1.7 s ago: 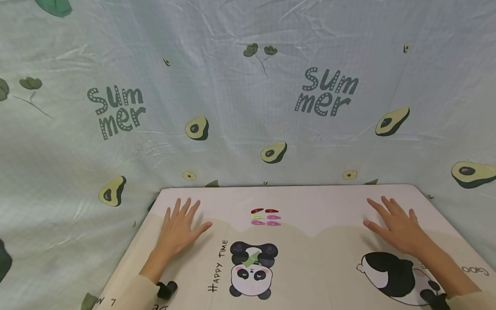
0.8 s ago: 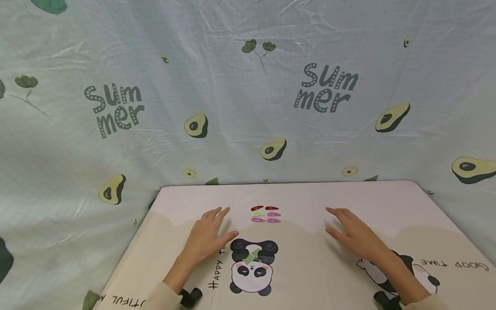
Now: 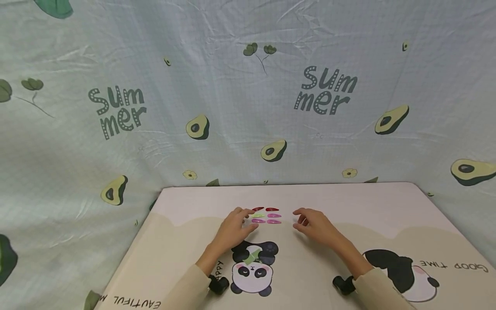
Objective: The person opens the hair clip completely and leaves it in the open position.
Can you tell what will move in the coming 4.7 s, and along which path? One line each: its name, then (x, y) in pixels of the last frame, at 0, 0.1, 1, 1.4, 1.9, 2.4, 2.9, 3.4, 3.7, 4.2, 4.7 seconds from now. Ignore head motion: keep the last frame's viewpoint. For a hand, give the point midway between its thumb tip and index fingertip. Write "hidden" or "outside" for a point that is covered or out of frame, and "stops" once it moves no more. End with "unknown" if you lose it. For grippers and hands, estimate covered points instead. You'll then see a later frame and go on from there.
pink snap hair clip: (274, 221) (274, 221) (274, 221) (274, 222) (274, 221) (275, 221) (280, 220) (287, 222) (290, 224) stops
left hand: (253, 219) (255, 220) (266, 220) (267, 221) (266, 220) (266, 219) (272, 218) (278, 220) (280, 223) stops
right hand: (290, 220) (287, 220) (276, 222) (275, 222) (277, 222) (277, 220) (284, 221) (291, 224) (293, 226) (295, 226) (297, 227)

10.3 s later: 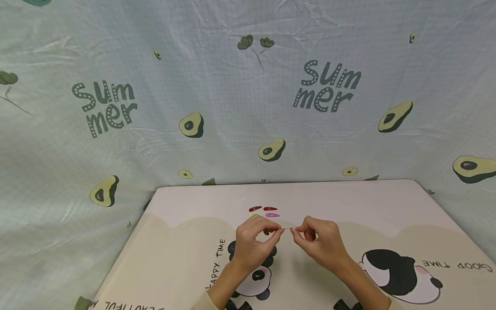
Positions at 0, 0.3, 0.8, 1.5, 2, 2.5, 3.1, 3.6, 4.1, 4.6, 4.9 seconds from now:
pink snap hair clip: (288, 228) (288, 229) (286, 231) (286, 230) (285, 229) (286, 227) (286, 227) (287, 227) (294, 212) (302, 205) (303, 207)
left hand: (278, 229) (279, 229) (278, 231) (278, 231) (277, 231) (278, 229) (277, 228) (278, 229) (286, 213) (293, 205) (294, 206)
right hand: (294, 234) (294, 235) (293, 237) (292, 238) (291, 238) (292, 236) (290, 234) (292, 233) (300, 216) (305, 207) (306, 209)

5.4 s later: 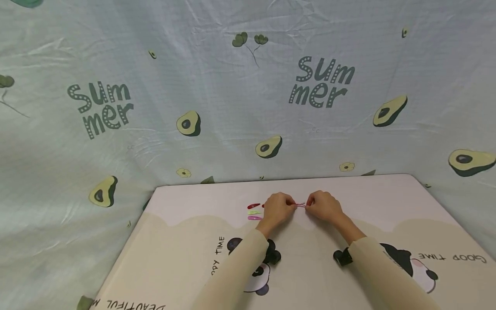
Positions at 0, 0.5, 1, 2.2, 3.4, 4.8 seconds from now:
pink snap hair clip: hidden hidden hidden (271, 213) (269, 211) (283, 219)
left hand: (292, 205) (292, 205) (281, 198) (262, 211) (260, 209) (271, 218)
right hand: (305, 208) (305, 208) (297, 202) (274, 212) (273, 210) (287, 222)

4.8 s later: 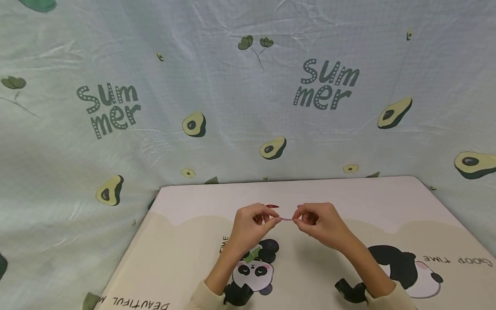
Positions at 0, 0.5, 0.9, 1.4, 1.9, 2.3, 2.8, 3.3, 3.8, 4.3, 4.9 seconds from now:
left hand: (275, 218) (277, 225) (277, 229) (278, 229) (276, 228) (275, 227) stops

